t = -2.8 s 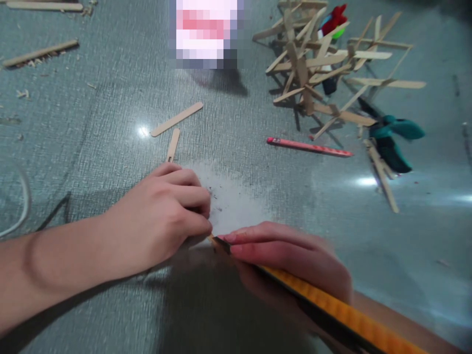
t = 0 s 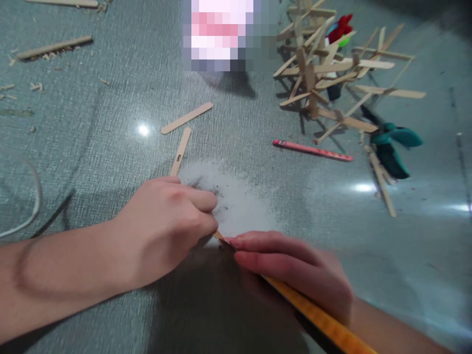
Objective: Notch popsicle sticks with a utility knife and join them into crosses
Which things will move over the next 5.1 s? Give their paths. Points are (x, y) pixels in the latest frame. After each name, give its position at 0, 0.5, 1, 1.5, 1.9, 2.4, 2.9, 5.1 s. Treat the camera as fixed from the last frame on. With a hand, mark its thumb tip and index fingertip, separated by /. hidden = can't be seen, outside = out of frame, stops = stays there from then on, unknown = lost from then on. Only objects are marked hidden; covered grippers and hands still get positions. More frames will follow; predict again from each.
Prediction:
yellow and black utility knife: hidden (330, 307) (371, 307) (345, 310) (338, 309) (327, 314) (336, 320) (333, 347)
left hand: (202, 223)/(210, 235) (207, 220)/(212, 234) (210, 223)/(215, 231) (210, 226)/(216, 233) (210, 224)/(213, 234) (208, 222)/(211, 232) (209, 224)/(210, 231) (212, 226)/(212, 232)

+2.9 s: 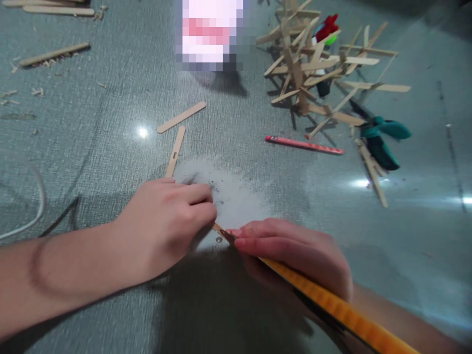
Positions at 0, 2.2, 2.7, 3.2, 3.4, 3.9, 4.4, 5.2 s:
yellow and black utility knife: (321, 298) (318, 321) (358, 296) (346, 299) (329, 298) (316, 312) (328, 309) (325, 313)
wooden popsicle stick: (218, 228) (220, 228) (223, 236) (218, 235) (218, 236) (224, 241) (223, 237) (222, 234)
left hand: (205, 217)/(206, 225) (208, 220)/(209, 225) (210, 231)/(208, 235) (211, 226)/(214, 236) (208, 225)/(213, 238) (205, 247)/(202, 254) (184, 273)/(195, 263) (175, 284)/(192, 262)
right hand: (242, 252)/(236, 255) (244, 256)/(232, 252) (267, 246)/(268, 253) (242, 248)/(239, 256) (240, 248)/(234, 256) (241, 261)/(230, 264) (248, 259)/(241, 265) (237, 261)/(232, 265)

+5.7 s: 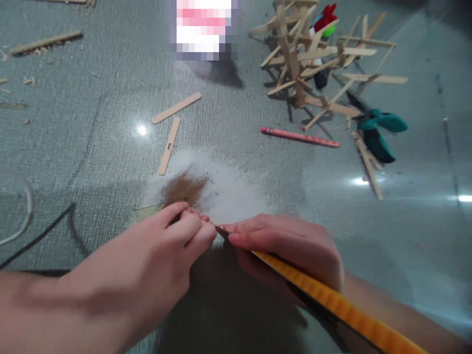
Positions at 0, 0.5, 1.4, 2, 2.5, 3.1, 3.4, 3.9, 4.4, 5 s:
yellow and black utility knife: (313, 292) (323, 285) (311, 289) (316, 287) (319, 288) (307, 292) (319, 289) (311, 297) (327, 294) (323, 291)
left hand: (174, 273)/(181, 251) (174, 269)/(181, 252) (175, 269)/(179, 253) (174, 273)/(180, 256) (174, 274)/(179, 260) (173, 270)/(180, 258) (173, 276)/(179, 258) (174, 270)/(177, 258) (173, 270)/(175, 259) (172, 273)/(181, 258)
right hand: (236, 249)/(232, 253) (234, 240)/(229, 248) (234, 247)/(231, 252) (234, 243)/(223, 247) (236, 243)/(227, 251) (230, 249)/(222, 251) (235, 243)/(224, 248) (229, 251)/(222, 251) (236, 245)/(230, 249) (232, 241)/(225, 246)

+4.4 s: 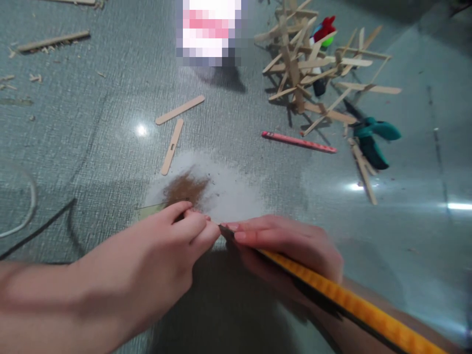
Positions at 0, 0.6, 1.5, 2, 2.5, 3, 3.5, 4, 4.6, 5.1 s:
yellow and black utility knife: (324, 293) (321, 289) (327, 289) (347, 273) (330, 271) (303, 281) (293, 282) (287, 281) (309, 279) (310, 280)
left hand: (173, 269)/(174, 259) (172, 272)/(181, 257) (174, 271)/(174, 258) (198, 236)/(214, 215) (193, 269)/(223, 232) (191, 269)/(218, 232) (187, 274)/(218, 232) (191, 274)/(219, 231) (185, 279)/(220, 233) (186, 280)/(219, 234)
right hand: (236, 245)/(231, 248) (232, 241)/(226, 245) (236, 251)/(228, 251) (244, 230)/(243, 236) (238, 229)/(234, 232) (236, 238)/(228, 241) (235, 239)/(233, 246) (238, 240)/(234, 248) (243, 237)/(240, 244) (240, 238)/(234, 239)

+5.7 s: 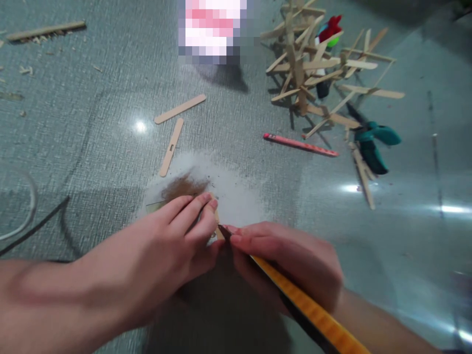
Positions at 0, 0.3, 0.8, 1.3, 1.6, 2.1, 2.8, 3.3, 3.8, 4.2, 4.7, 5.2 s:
yellow and black utility knife: (295, 300) (298, 295) (353, 284) (341, 290) (331, 287) (321, 294) (317, 292) (310, 292) (320, 284) (315, 277) (305, 276) (305, 283)
wooden popsicle stick: (218, 226) (220, 227) (211, 237) (204, 239) (203, 240) (204, 241) (204, 241) (206, 240) (199, 244) (199, 243) (199, 244) (194, 246)
left hand: (184, 281)/(215, 237) (185, 282)/(218, 238) (209, 226)/(208, 226) (209, 216)/(208, 229) (212, 213)/(206, 231) (209, 222)/(204, 236) (205, 224)/(206, 238) (201, 221)/(204, 238) (198, 221)/(197, 242) (198, 222)/(197, 242) (200, 221)/(199, 241) (193, 221)/(194, 245)
right hand: (234, 248)/(233, 256) (239, 245)/(234, 254) (248, 239)/(248, 245) (232, 247)/(232, 252) (227, 250)/(226, 260) (226, 261)/(222, 262) (229, 262)/(220, 263) (230, 261)/(223, 263) (233, 255)/(235, 263) (228, 262)/(224, 262) (220, 261)/(215, 262) (221, 258)/(221, 263)

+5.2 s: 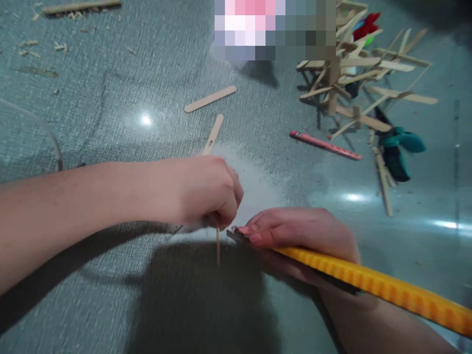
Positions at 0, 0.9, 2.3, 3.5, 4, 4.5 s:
yellow and black utility knife: (350, 276) (380, 257) hidden hidden hidden hidden
wooden popsicle stick: (218, 236) (230, 244) (237, 242) (265, 229) (200, 298) hidden
popsicle stick with a slot: (211, 142) (211, 142) (211, 142) (211, 142) (211, 142) (197, 136)
left hand: (216, 212)/(217, 235) (236, 242)/(246, 232) (124, 92)/(143, 117) (241, 213)/(243, 217) (193, 286)/(194, 271) outside/(187, 312)
right hand: (249, 248)/(250, 254) (272, 254)/(285, 243) (317, 242)/(309, 236) (306, 203)/(310, 193) (298, 196)/(302, 194) (179, 106)/(180, 81)

